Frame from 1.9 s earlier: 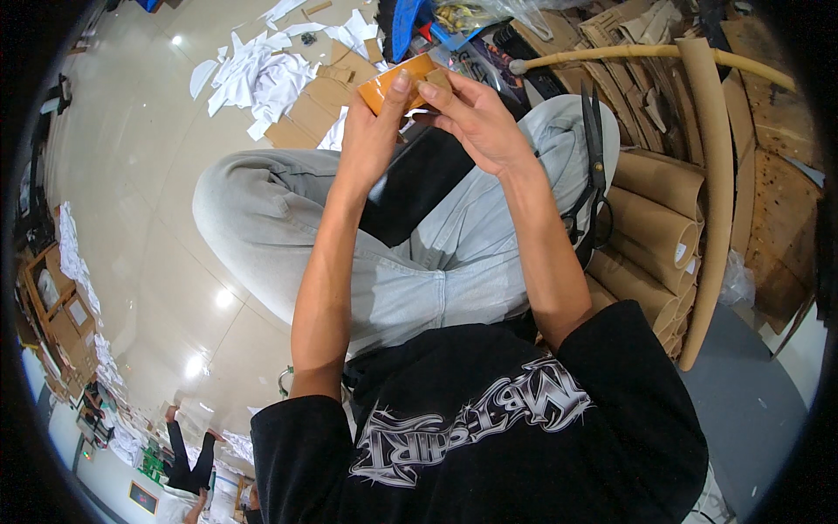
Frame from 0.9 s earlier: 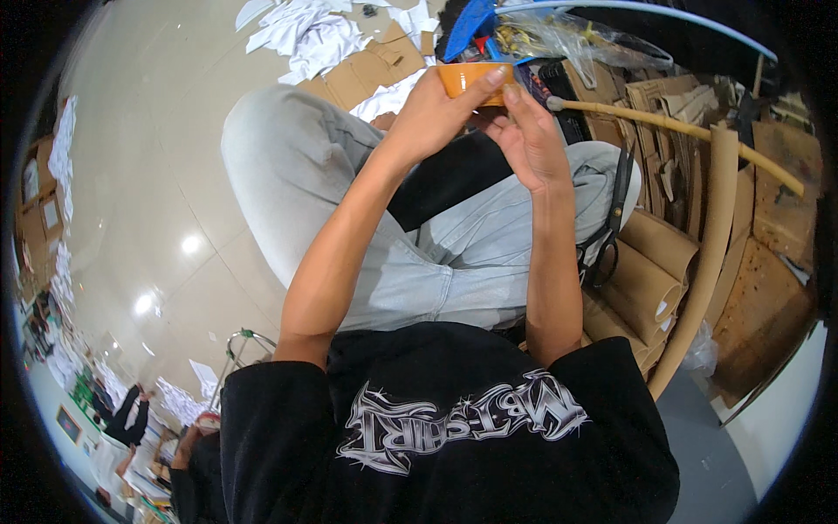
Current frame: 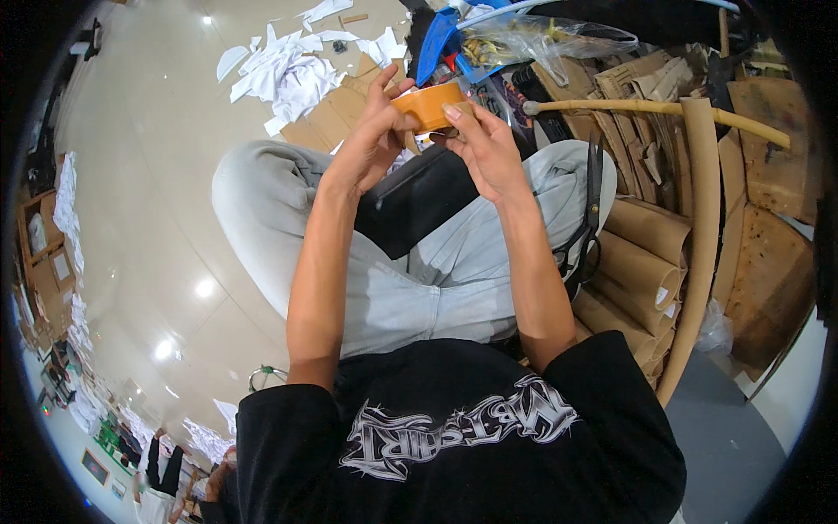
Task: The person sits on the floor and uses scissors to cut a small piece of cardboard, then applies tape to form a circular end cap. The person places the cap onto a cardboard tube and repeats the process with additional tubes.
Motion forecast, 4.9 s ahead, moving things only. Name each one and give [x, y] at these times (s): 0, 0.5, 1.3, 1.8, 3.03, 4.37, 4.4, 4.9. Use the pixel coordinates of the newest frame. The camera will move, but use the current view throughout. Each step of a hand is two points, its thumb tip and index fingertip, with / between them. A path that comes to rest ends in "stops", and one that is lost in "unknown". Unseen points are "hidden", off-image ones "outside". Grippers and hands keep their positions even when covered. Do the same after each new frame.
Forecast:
orange-brown tape roll: [429, 106] [451, 91] [451, 92] [457, 93] [529, 289] [448, 220] [445, 216] [444, 206]
long notched cardboard strip: hidden [422, 111] [421, 115] [419, 120] hidden [420, 205] stops
short notched cardboard piece: [458, 111] [483, 103] hidden hidden [551, 240] [458, 194] [455, 190] [452, 182]
left hand: [408, 103]/[397, 74] [439, 115]/[413, 85] [443, 122]/[428, 93] [451, 139]/[419, 80] [477, 307]/[491, 254] [419, 243]/[424, 208] [419, 241]/[422, 204] unknown
right hand: [450, 110]/[438, 100] [478, 101]/[466, 77] [490, 101]/[475, 75] [499, 111]/[476, 79] [559, 305]/[563, 252] [492, 237]/[460, 190] [490, 233]/[457, 186] [479, 218]/[455, 183]

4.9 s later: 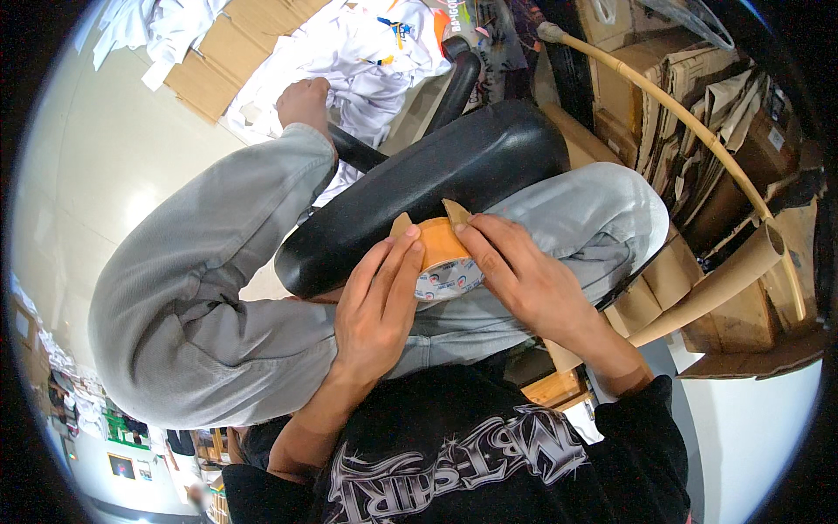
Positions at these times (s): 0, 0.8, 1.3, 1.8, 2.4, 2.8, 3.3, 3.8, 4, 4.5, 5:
orange-brown tape roll: [445, 259] [446, 264] [465, 262] [502, 268] [487, 254] [464, 250] [458, 251] [438, 227] [434, 226] [430, 221] [447, 212]
long notched cardboard strip: [408, 246] [404, 232] [402, 243] [408, 267] [388, 254] [381, 302] [428, 350] [440, 319] [438, 320] [409, 306] [529, 372]
short notched cardboard piece: [456, 212] [453, 217] [468, 220] [485, 228] [469, 215] [476, 262] [482, 320] [471, 283] [459, 279] hidden hidden
right hand: [492, 278]/[464, 227] [494, 280]/[464, 230] [502, 286]/[482, 242] [507, 290]/[506, 250] [511, 292]/[483, 231] [494, 294]/[461, 192] [478, 296]/[461, 266] [452, 277]/[454, 242] [447, 279]/[450, 234] [433, 282]/[452, 223] [440, 288]/[442, 220]

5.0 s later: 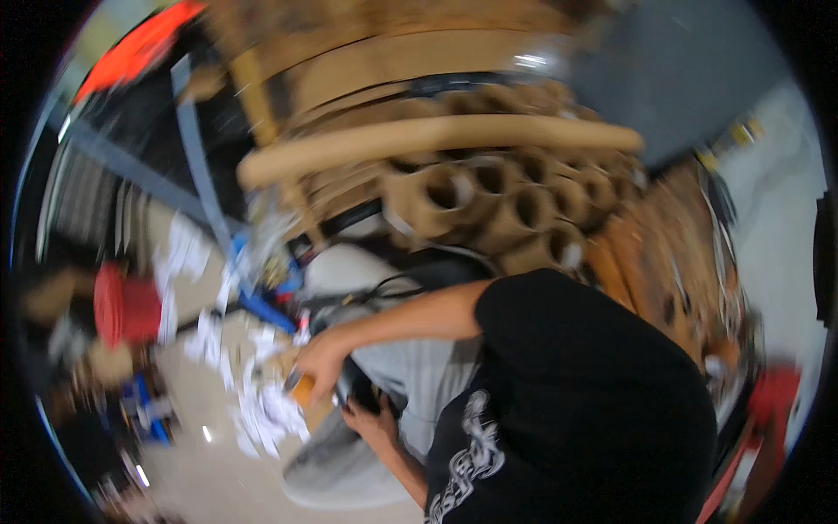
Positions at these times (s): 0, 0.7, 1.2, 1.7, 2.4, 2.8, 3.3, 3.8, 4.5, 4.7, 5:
orange-brown tape roll: [300, 386] [480, 216] [675, 235] [687, 235] stops
long notched cardboard strip: [369, 388] [457, 307] [676, 258] [676, 256] [676, 256] [664, 248] [582, 211] [321, 294] [643, 248] [670, 267] [670, 267]
large black scissors: [360, 296] [360, 296] [360, 296] [360, 296] [352, 303] [348, 301] [343, 292] [370, 295] [341, 288] [353, 278] [424, 214]
left hand: [384, 396]/[356, 391] [413, 300]/[411, 290] [650, 262]/[638, 247] [379, 282]/[374, 265] [589, 246]/[578, 228] [649, 261]/[638, 235] [559, 215]/[558, 207] [333, 305]/[315, 279] [639, 250]/[621, 240] [651, 244]/[633, 219] [448, 208]/[404, 183]
right hand: [320, 402]/[319, 384] [469, 281]/[490, 239] [664, 252]/[685, 252] [490, 246]/[498, 221] [393, 328]/[388, 303] [384, 316]/[382, 303] [372, 294]/[375, 272] [382, 321]/[391, 293] [362, 324]/[371, 297] [357, 316]/[373, 292] [408, 257]/[420, 244]

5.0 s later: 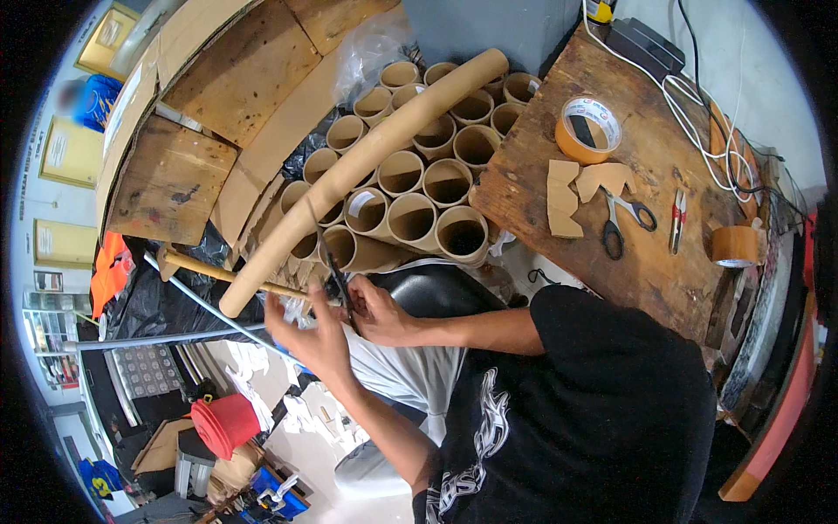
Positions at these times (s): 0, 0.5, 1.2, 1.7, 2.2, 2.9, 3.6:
large black scissors: [337, 274] [283, 247] [356, 201] [510, 164] [533, 160] hidden hidden
left hand: [318, 283]/[288, 282] [305, 237]/[311, 251] [370, 204]/[355, 207] [512, 184]/[491, 181] [520, 192]/[509, 178] [387, 471]/[380, 482] [397, 454]/[382, 476]
right hand: [343, 312]/[348, 296] [364, 293]/[354, 276] [362, 263]/[354, 261] [354, 277]/[348, 291] [362, 290]/[359, 302] [309, 345]/[314, 341] [316, 357]/[311, 349]

